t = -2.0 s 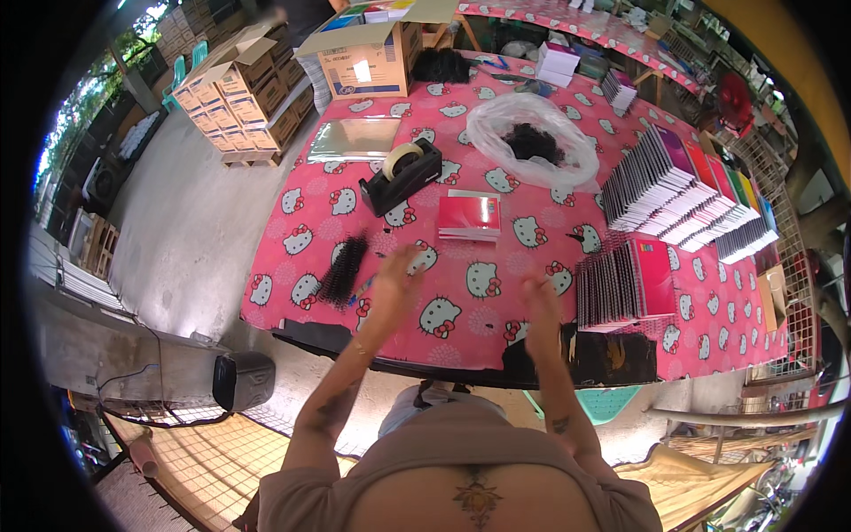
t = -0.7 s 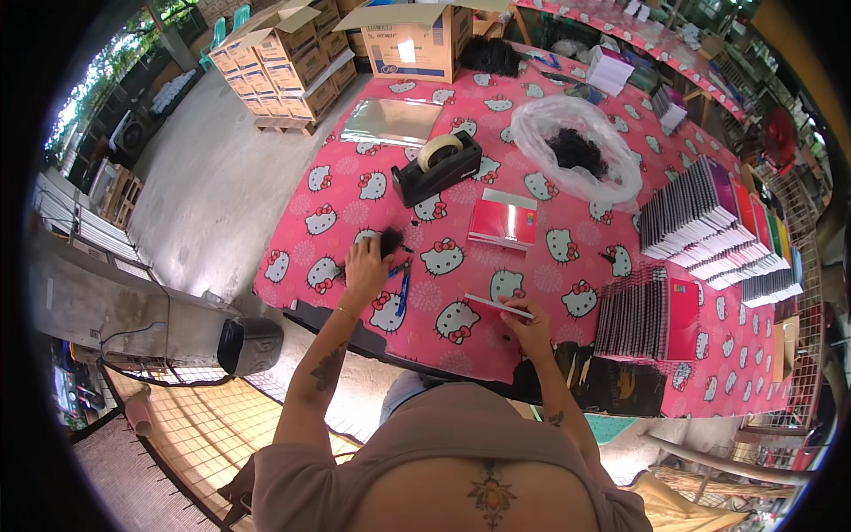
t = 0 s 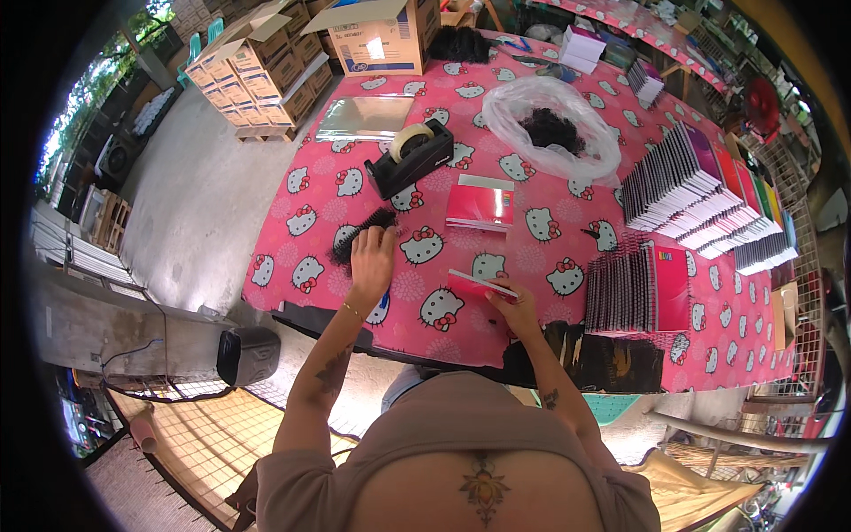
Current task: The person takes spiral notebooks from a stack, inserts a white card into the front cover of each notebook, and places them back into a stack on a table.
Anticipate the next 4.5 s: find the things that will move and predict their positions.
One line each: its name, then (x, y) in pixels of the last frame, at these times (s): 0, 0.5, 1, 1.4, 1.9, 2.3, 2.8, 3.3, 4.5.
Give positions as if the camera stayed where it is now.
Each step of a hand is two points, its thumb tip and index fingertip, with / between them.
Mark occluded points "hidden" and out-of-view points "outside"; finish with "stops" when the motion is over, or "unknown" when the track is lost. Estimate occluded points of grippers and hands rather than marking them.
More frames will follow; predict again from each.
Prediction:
pink notebook: (480, 287) (481, 283) (485, 293) (496, 302) (496, 294) (490, 297) (491, 309) (505, 305) (508, 291)
black spiral coil: hidden (435, 279) (430, 276) (442, 277) (438, 247) (452, 257) (471, 271) (495, 288) (485, 268)
left hand: (393, 242)/(393, 223) (443, 278)/(443, 269) (452, 283)/(450, 275) (464, 292)/(463, 280) (483, 316)/(463, 264) (473, 280)/(450, 213) (497, 292)/(472, 222) (518, 333)/(503, 255) (510, 293)/(517, 273)
right hand: (488, 294)/(488, 281) (490, 290)/(486, 278) (493, 298)/(490, 285) (504, 304)/(500, 285) (504, 293)/(502, 275) (488, 296)/(487, 277) (485, 309)/(483, 283) (489, 310)/(501, 255) (509, 305)/(519, 251)

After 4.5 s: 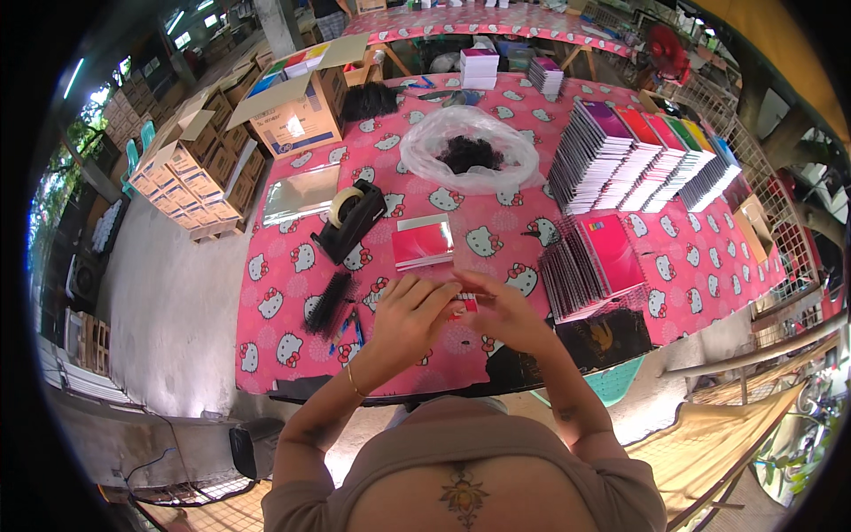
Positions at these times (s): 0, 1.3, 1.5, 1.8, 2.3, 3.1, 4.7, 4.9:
pink notebook: (455, 306) (610, 252) stops
pink notebook: (422, 243) (422, 243) (422, 243) (417, 243) (457, 333) (450, 325) (421, 319) (425, 314)
black spiral coil: (428, 293) (587, 257) (595, 258) stops
black spiral coil: hidden hidden hidden hidden hidden (396, 320) hidden (383, 285)
left hand: (458, 307)/(457, 288) (587, 286)/(608, 274) (557, 276)/(568, 255) (413, 268)/(417, 253) (432, 327)/(432, 310) (402, 328)/(401, 318) (415, 320)/(382, 278) (417, 345)/(399, 303)
right hand: (463, 318)/(456, 270) (613, 297)/(636, 255) (627, 301)/(651, 259) (610, 326)/(616, 305) (470, 334)/(470, 316) (458, 332)/(455, 319) (431, 321)/(430, 302) (432, 315)/(431, 300)

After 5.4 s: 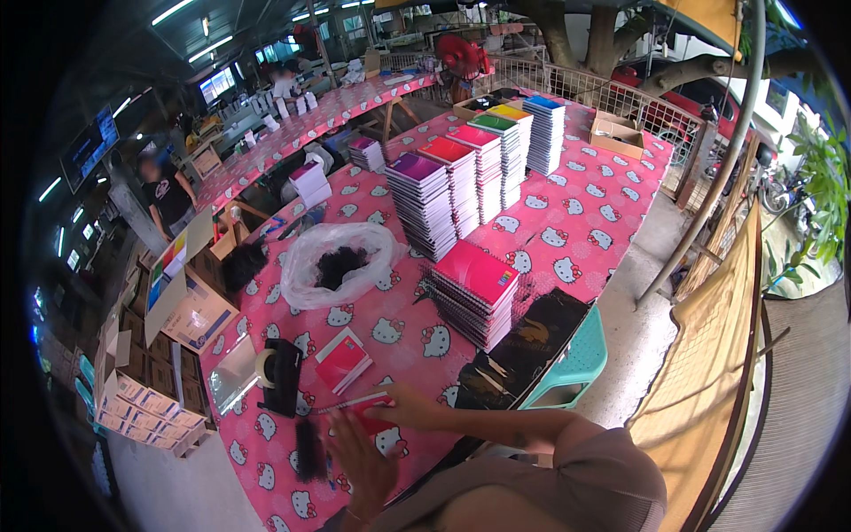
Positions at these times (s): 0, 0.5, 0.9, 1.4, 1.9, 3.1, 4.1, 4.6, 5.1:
pink notebook: (362, 414) (367, 416) (366, 417) (372, 396) (370, 398) (429, 310) (476, 269) stops
pink notebook: (342, 362) (342, 362) (342, 362) (342, 362) (342, 362) (342, 362) (340, 365) (409, 408) (405, 412)
black spiral coil: (323, 410) (325, 413) (342, 404) (365, 391) (367, 395) (422, 296) (459, 287) stops
left hand: (393, 440)/(344, 413) (398, 434)/(349, 404) (377, 415)/(329, 388) (376, 409)/(351, 385) (370, 401)/(360, 393) (435, 318)/(419, 308) (350, 381)/(345, 367) (349, 423)/(338, 413) (315, 437)/(309, 438)
right hand: (371, 412)/(360, 397) (368, 414)/(352, 389) (370, 424)/(347, 397) (371, 409)/(348, 359) (376, 410)/(353, 352) (464, 330)/(457, 281) (452, 360)/(436, 337) (417, 401)/(408, 382) (413, 412)/(404, 405)

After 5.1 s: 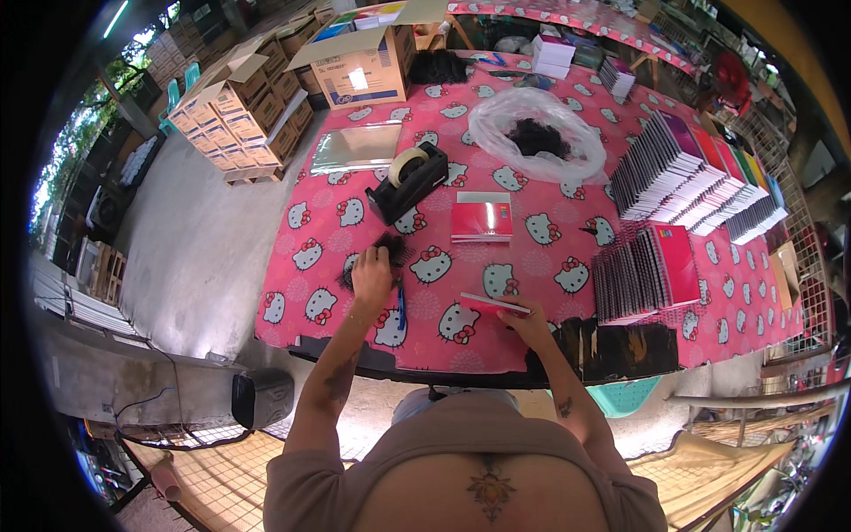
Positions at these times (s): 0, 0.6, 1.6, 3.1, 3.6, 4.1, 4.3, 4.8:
pink notebook: (493, 307) (497, 304) (509, 316) (524, 297) (540, 290) (611, 290) (655, 283) (698, 285)
black spiral coil: hidden (446, 282) (465, 293) hidden (486, 249) (580, 263) (634, 255) (690, 253)
left hand: (390, 258)/(384, 255) (448, 292)/(453, 279) (480, 307)/(474, 290) (524, 325)/(520, 261) (552, 330)/(542, 255) (604, 295)/(615, 275) (647, 285)/(658, 265) (703, 291)/(711, 273)
right hand: (499, 313)/(497, 301) (505, 312)/(505, 295) (522, 319)/(516, 300) (514, 304)/(514, 271) (524, 295)/(538, 240) (582, 299)/(622, 230) (662, 296)/(672, 261) (711, 293)/(712, 287)

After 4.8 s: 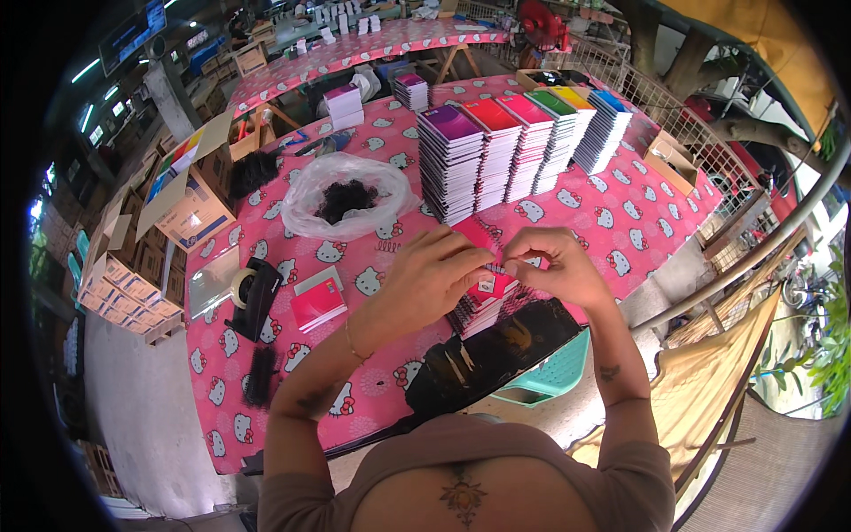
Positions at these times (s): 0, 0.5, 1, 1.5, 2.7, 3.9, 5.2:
pink notebook: (481, 278) (489, 276) (476, 254) stops
pink notebook: (318, 302) (318, 302) (318, 302) (318, 302) (360, 367) (353, 360) (339, 372)
left hand: (488, 281)/(487, 259) (493, 275)/(495, 254) (447, 282)/(468, 271) (350, 297)/(348, 279) (276, 366)/(270, 364) (299, 373)/(297, 362) (305, 371)/(288, 342)
right hand: (513, 271)/(510, 265) (518, 259)/(521, 257) (499, 300)/(505, 245) (528, 299)/(550, 250) (368, 371)/(360, 361) (359, 364)/(352, 350) (344, 377)/(332, 359)

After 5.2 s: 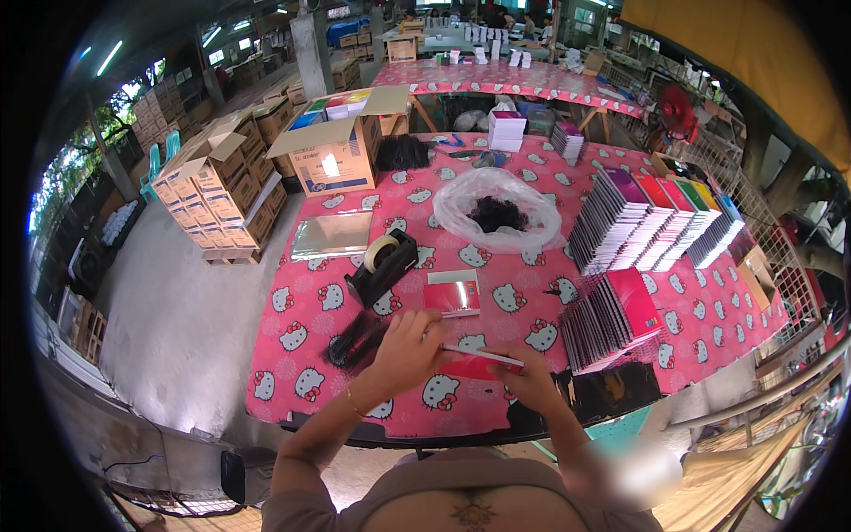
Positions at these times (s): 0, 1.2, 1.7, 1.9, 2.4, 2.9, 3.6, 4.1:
pink notebook: (476, 364) (464, 363) (483, 357) (515, 345) (645, 309) (648, 310) (657, 307) (672, 252)
black spiral coil: (432, 343) (446, 344) (467, 339) (495, 325) (615, 295) (628, 286) (652, 281) (663, 236)
left hand: (453, 352)/(448, 318) (492, 405)/(472, 356) (519, 432)/(509, 373) (549, 404)/(542, 342) (647, 314)/(653, 297) (651, 304)/(656, 290) (664, 299)/(664, 284) (675, 262)/(667, 254)
right hand: (490, 369)/(485, 349) (476, 376)/(469, 348) (496, 373)/(500, 331) (528, 368)/(538, 319) (634, 319)/(653, 268) (650, 317)/(653, 289) (681, 300)/(680, 295) (693, 278)/(705, 251)

